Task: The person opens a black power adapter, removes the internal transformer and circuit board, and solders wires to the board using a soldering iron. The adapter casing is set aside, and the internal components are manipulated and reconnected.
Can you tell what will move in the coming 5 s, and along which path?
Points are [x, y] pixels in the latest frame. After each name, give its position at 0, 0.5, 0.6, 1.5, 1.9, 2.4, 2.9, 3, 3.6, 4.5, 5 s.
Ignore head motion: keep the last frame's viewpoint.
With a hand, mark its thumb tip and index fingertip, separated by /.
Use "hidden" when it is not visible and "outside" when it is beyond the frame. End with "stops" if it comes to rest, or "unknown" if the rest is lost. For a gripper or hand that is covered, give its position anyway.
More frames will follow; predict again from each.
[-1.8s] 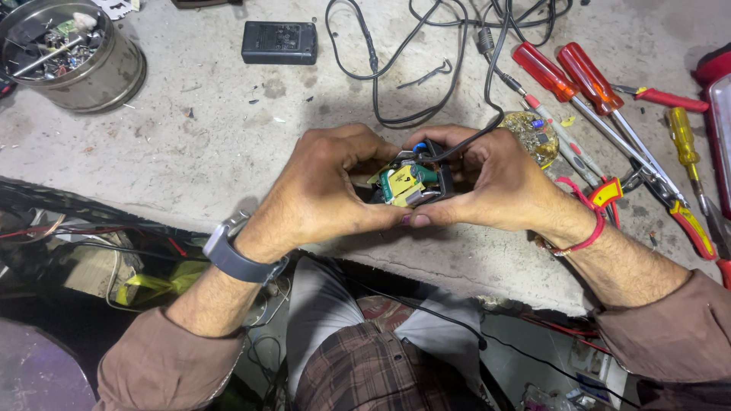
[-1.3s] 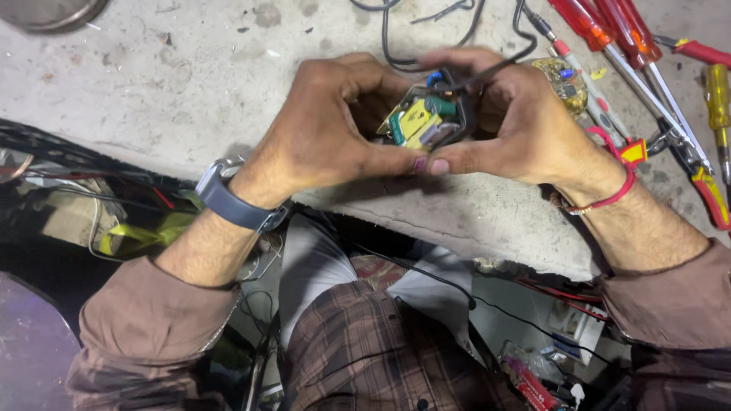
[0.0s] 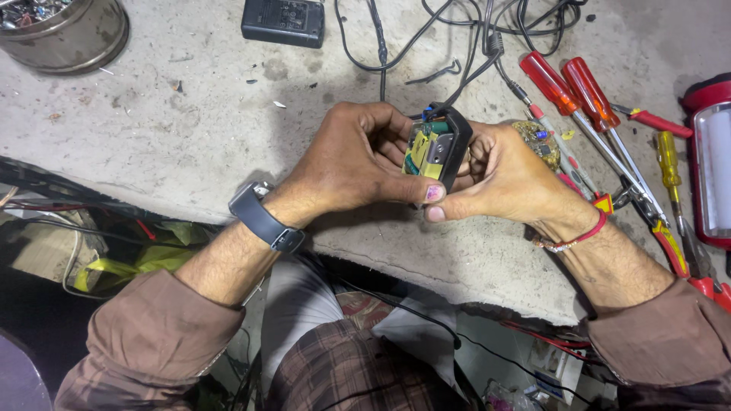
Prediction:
adapter circuit board with yellow transformer: [426, 151] [428, 161] [425, 165] [432, 171] [430, 179] [423, 182] [450, 125] [437, 118] [441, 164] [453, 133] [449, 131]
black hollow adapter casing half: [456, 146] [463, 153] [459, 160] [470, 167] [470, 175] [465, 180] [441, 163] [389, 138] [418, 160] [430, 119] [426, 124]
left hand: [433, 197]/[415, 146] [433, 203]/[414, 145] [430, 205]/[413, 145] [443, 200]/[435, 142] [438, 211]/[430, 148] [431, 209]/[424, 150] [413, 189]/[399, 96] [406, 181]/[389, 83] [425, 227]/[452, 97] [438, 161]/[466, 88] [436, 182]/[453, 72]
right hand: [432, 218]/[419, 152] [427, 221]/[426, 155] [420, 223]/[427, 158] [454, 214]/[453, 136] [454, 217]/[448, 152] [453, 221]/[463, 180] [521, 143]/[482, 81] [499, 144]/[469, 125] [432, 192]/[455, 120] [429, 164]/[472, 119] [432, 179]/[459, 110]

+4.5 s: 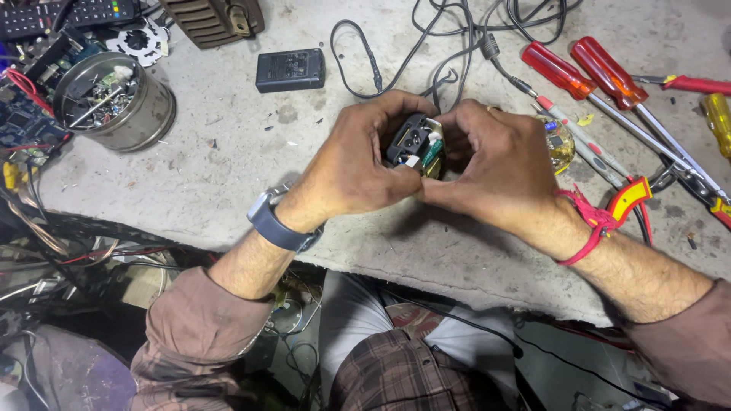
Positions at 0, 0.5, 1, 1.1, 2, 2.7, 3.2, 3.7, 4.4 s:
adapter circuit board with yellow transformer: [425, 148] [422, 147] [427, 149] [429, 146] [430, 148] [426, 166] [424, 167] [428, 144] [433, 153]
black hollow adapter casing half: [401, 139] [399, 144] [403, 148] [405, 145] [408, 144] [405, 160] [398, 161] [403, 142] [405, 146]
left hand: [415, 176]/[429, 106] [414, 196]/[414, 94] [421, 191]/[436, 107] [427, 187]/[439, 104] [410, 203]/[424, 99] [410, 206]/[426, 134] [413, 208]/[410, 141] [411, 211]/[419, 117] [422, 209]/[425, 133]
right hand: [409, 179]/[442, 132] [413, 193]/[431, 125] [415, 176]/[443, 138] [417, 173]/[449, 146] [411, 203]/[432, 126] [418, 207]/[440, 157] [423, 205]/[440, 149] [423, 192]/[435, 122] [416, 195]/[431, 140]

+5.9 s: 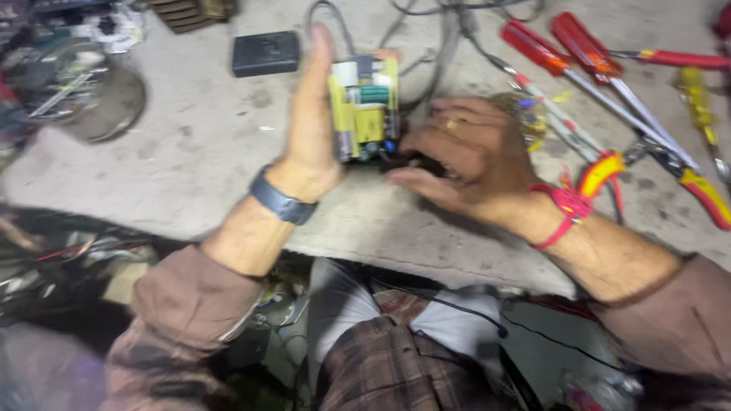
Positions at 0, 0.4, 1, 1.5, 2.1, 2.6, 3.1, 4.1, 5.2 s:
adapter circuit board with yellow transformer: [365, 108] [347, 112] [328, 136] [319, 143] [316, 145] [320, 143] [317, 143] [312, 146] [309, 145]
black hollow adapter casing half: [346, 146] [328, 145] [327, 163] [320, 161] [319, 163] [322, 163] [318, 164] [312, 170] [313, 175]
yellow tester screwdriver: [699, 108] [699, 108] [695, 121] [378, 220] [334, 200] [345, 221] [344, 229] [375, 213] hidden
left hand: [307, 41]/[387, 60] [324, 54]/[368, 69] [308, 72]/[338, 102] [287, 68]/[330, 110] [288, 72]/[329, 97] [286, 67]/[336, 98] [282, 60]/[336, 118] [279, 68]/[338, 122] [247, 57]/[299, 52]
right hand: [390, 180]/[410, 144] outside [608, 81]/[645, 59] [360, 222]/[380, 208] [318, 212]/[322, 188] [338, 229]/[334, 220] [345, 253]/[339, 241] [383, 238]/[388, 226] [327, 215]/[359, 117]

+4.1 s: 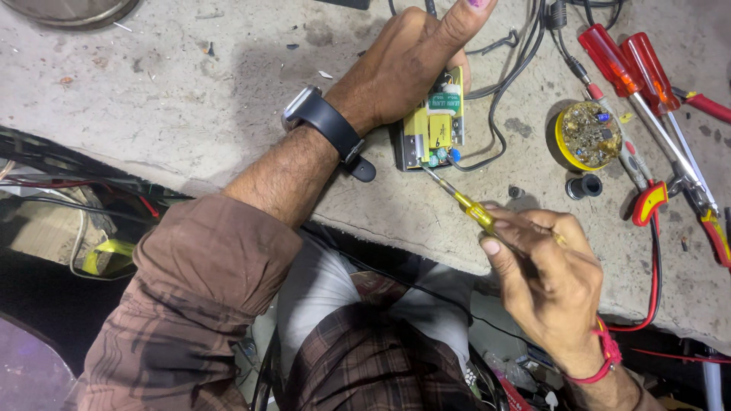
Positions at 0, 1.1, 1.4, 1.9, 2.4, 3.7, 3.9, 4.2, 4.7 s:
adapter circuit board with yellow transformer: [435, 119] [465, 121] [496, 122] [512, 112] [505, 86] [482, 152] [493, 155] [531, 150] [542, 150]
black hollow adapter casing half: [401, 144] [412, 145] [431, 145] [454, 84] [434, 80] [292, 51] stops
black adapter cable: [514, 73] [514, 73] hidden hidden hidden [538, 62] [541, 52] [539, 46] [523, 53]
left hand: [476, 10]/[454, 94] outside [563, 45]/[525, 13] [505, 153]/[514, 67] [470, 130]/[459, 27] [472, 195]/[502, 115] [480, 195]/[518, 116] [545, 166]/[539, 139] [549, 116]/[547, 109]
right hand: [489, 241]/[507, 231] [483, 216]/[584, 108] [471, 159]/[477, 102] [481, 165]/[487, 114] [476, 147]/[486, 95] [550, 169]/[556, 148] [560, 148]/[569, 139] [577, 141]/[606, 130] [619, 141]/[668, 119]

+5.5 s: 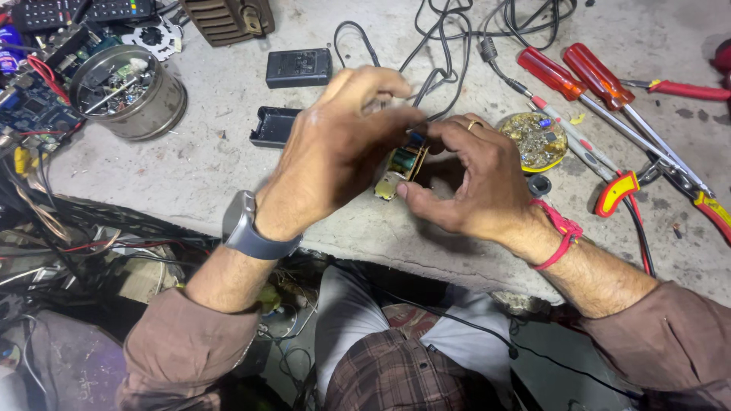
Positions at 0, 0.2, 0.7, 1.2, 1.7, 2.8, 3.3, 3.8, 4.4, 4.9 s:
adapter circuit board with yellow transformer: [403, 163] [404, 166] [397, 174] [387, 180] [377, 182] [379, 177] [393, 199] stops
black adapter cable: [448, 71] [456, 74] [454, 72] [448, 80] [453, 84] [437, 82] [423, 88] [412, 80] [405, 82] [405, 80]
soldering iron with pale blue handle: hidden hidden hidden hidden hidden hidden outside [583, 162] [577, 161] [575, 161]
left hand: [393, 146]/[414, 116] [401, 149]/[408, 132] [384, 158]/[387, 144] [392, 172]/[377, 155] [380, 163]/[362, 150] [385, 158]/[371, 148] [390, 177]/[379, 171] [387, 171]/[381, 162] [396, 162]/[389, 155] [398, 161]/[390, 156]
right hand: [405, 188]/[425, 135] [406, 188]/[424, 133] [402, 202]/[414, 142] [390, 215]/[409, 148] [440, 257]/[482, 201] unknown

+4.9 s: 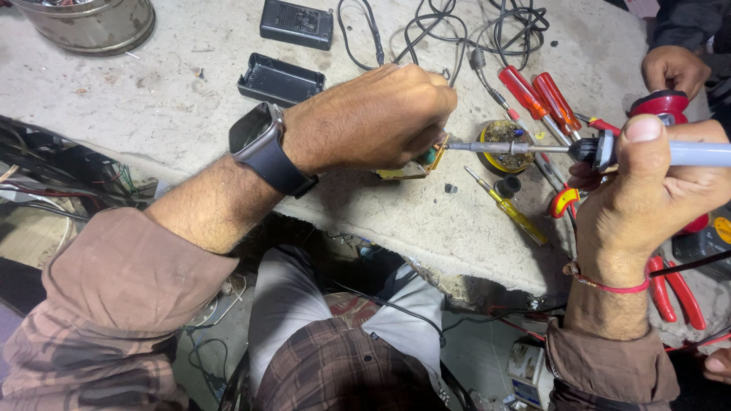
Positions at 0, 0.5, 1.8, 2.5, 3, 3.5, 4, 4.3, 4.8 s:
adapter circuit board with yellow transformer: [420, 161] [423, 162] [453, 162] [445, 162] [451, 172] [443, 170] [400, 153] [401, 154] [408, 142]
black adapter cable: [461, 49] [465, 51] [523, 117] [495, 89] [480, 71] [492, 79] [472, 94] [469, 94] [481, 93]
soldering iron with pale blue handle: [601, 150] [603, 153] outside [687, 371] hidden hidden hidden hidden hidden
left hand: [432, 129]/[425, 123] [437, 130]/[426, 122] [471, 147]/[473, 142] [454, 136]/[461, 128] [452, 156]/[495, 80] [436, 208]/[475, 84] [380, 182]/[433, 82] [389, 188]/[417, 128] [465, 200]/[468, 184]
right hand: [647, 133]/[638, 167] [648, 131]/[640, 168] outside [561, 297]/[574, 307] [473, 158]/[472, 131] [479, 155]/[467, 131] [457, 152]/[448, 142] [449, 175]/[448, 165] [456, 156]/[456, 146]

